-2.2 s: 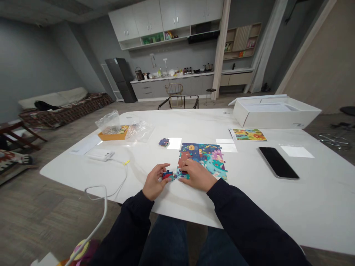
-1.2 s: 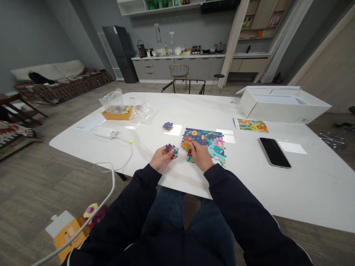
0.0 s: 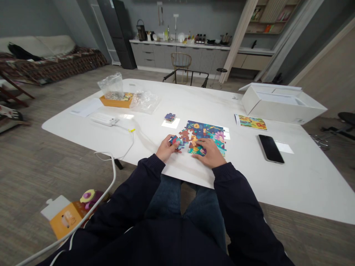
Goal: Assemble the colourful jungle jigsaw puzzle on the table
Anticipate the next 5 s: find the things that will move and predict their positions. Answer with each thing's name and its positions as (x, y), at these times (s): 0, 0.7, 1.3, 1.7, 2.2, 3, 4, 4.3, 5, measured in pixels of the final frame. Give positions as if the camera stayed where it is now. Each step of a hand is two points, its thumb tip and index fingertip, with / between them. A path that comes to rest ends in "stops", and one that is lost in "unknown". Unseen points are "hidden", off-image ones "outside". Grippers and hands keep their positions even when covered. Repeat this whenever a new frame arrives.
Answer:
stack of puzzle pieces: (176, 143) (187, 145) (186, 145) (189, 148) (191, 148) (205, 148) (205, 151) (205, 150) (166, 109)
left hand: (181, 142)/(177, 139) (195, 142)/(191, 141) (194, 144)/(191, 142) (198, 149)/(194, 145) (198, 150)/(195, 144) (213, 148)/(208, 145) (212, 148)/(209, 147) (212, 147)/(207, 146) (165, 109)/(165, 106)
right hand: (192, 153)/(193, 143) (194, 152)/(194, 146) (201, 150)/(202, 148) (199, 157)/(202, 150) (206, 156)/(210, 144) (211, 156)/(213, 149) (229, 149)/(224, 151) (215, 156)/(211, 150) (224, 127)/(223, 123)

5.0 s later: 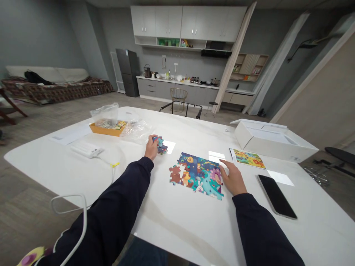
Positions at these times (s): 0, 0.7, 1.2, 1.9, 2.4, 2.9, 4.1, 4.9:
stack of puzzle pieces: (159, 142) (165, 148) (162, 147) stops
left hand: (158, 142)/(158, 139) (169, 150)/(170, 145) (178, 163)/(179, 157) (179, 183)/(185, 176) (185, 160)/(185, 157) (187, 161)/(189, 156) (185, 160)/(185, 160) (186, 159)/(188, 158)
right hand: (220, 167)/(219, 160) (210, 172)/(209, 166) (209, 174)/(209, 166) (206, 180)/(207, 168) (206, 179)/(210, 164) (194, 165)/(198, 155) (199, 158)/(199, 160) (189, 168)/(189, 171)

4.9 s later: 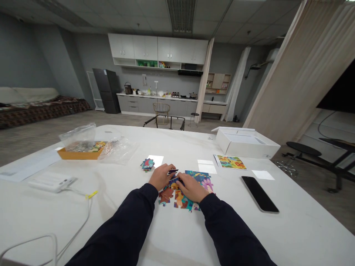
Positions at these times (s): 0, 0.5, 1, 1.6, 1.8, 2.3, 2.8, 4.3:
bunch of dark blue puzzle pieces: (172, 173) (177, 171) (177, 171) (178, 171) (177, 173) (180, 175) (183, 179) (187, 172)
left hand: (174, 173)/(175, 171) (179, 171)/(176, 173) (180, 173)/(178, 167) (180, 173)/(179, 169) (179, 175)/(179, 172) (184, 176)/(182, 174) (183, 182)/(183, 180) (189, 170)/(185, 170)
right hand: (177, 182)/(178, 184) (184, 172)/(185, 174) (191, 178)/(190, 172) (198, 179)/(198, 171) (198, 179)/(198, 171) (200, 171)/(198, 169) (200, 170)/(199, 170) (194, 173)/(194, 170)

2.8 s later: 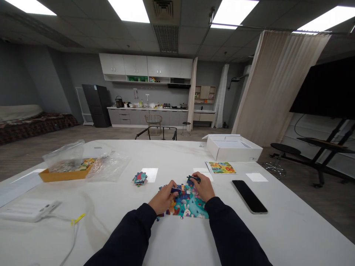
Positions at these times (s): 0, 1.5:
bunch of dark blue puzzle pieces: (176, 190) (180, 182)
left hand: (176, 193)/(176, 191) (181, 180)/(178, 180)

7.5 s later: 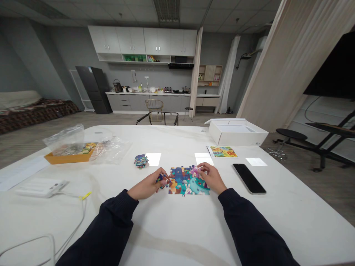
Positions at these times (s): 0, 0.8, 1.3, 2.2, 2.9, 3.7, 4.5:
bunch of brown and multicoloured puzzle pieces: (164, 180) (169, 170) (172, 170) (168, 166) (172, 170) (175, 172) (173, 171)
left hand: (169, 182)/(167, 180) (175, 173)/(176, 170) (174, 174)/(177, 166) (174, 167)/(171, 164) (179, 172)/(179, 168) (185, 175)/(183, 171) (183, 171)/(179, 169)
right hand: (199, 171)/(198, 169) (191, 175)/(191, 170) (191, 175)/(191, 165) (188, 170)/(189, 171) (187, 174)/(188, 176) (190, 166)/(189, 169) (184, 166)/(184, 165)

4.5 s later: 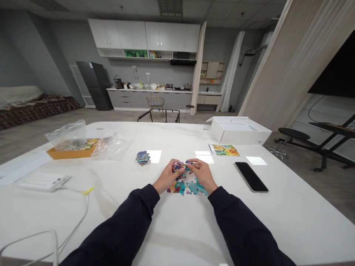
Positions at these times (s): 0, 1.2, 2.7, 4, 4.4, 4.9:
bunch of brown and multicoloured puzzle pieces: (179, 167) (169, 172) (172, 172) (168, 172) (169, 174) (174, 179)
left hand: (186, 169)/(181, 166) (172, 176)/(171, 171) (180, 178)/(176, 174) (175, 176)/(172, 173) (176, 177)/(172, 169) (181, 182)/(177, 179)
right hand: (187, 163)/(186, 162) (175, 194)/(178, 179) (175, 194)/(178, 181) (179, 183)/(179, 175) (183, 192)/(182, 175) (185, 193)/(186, 180)

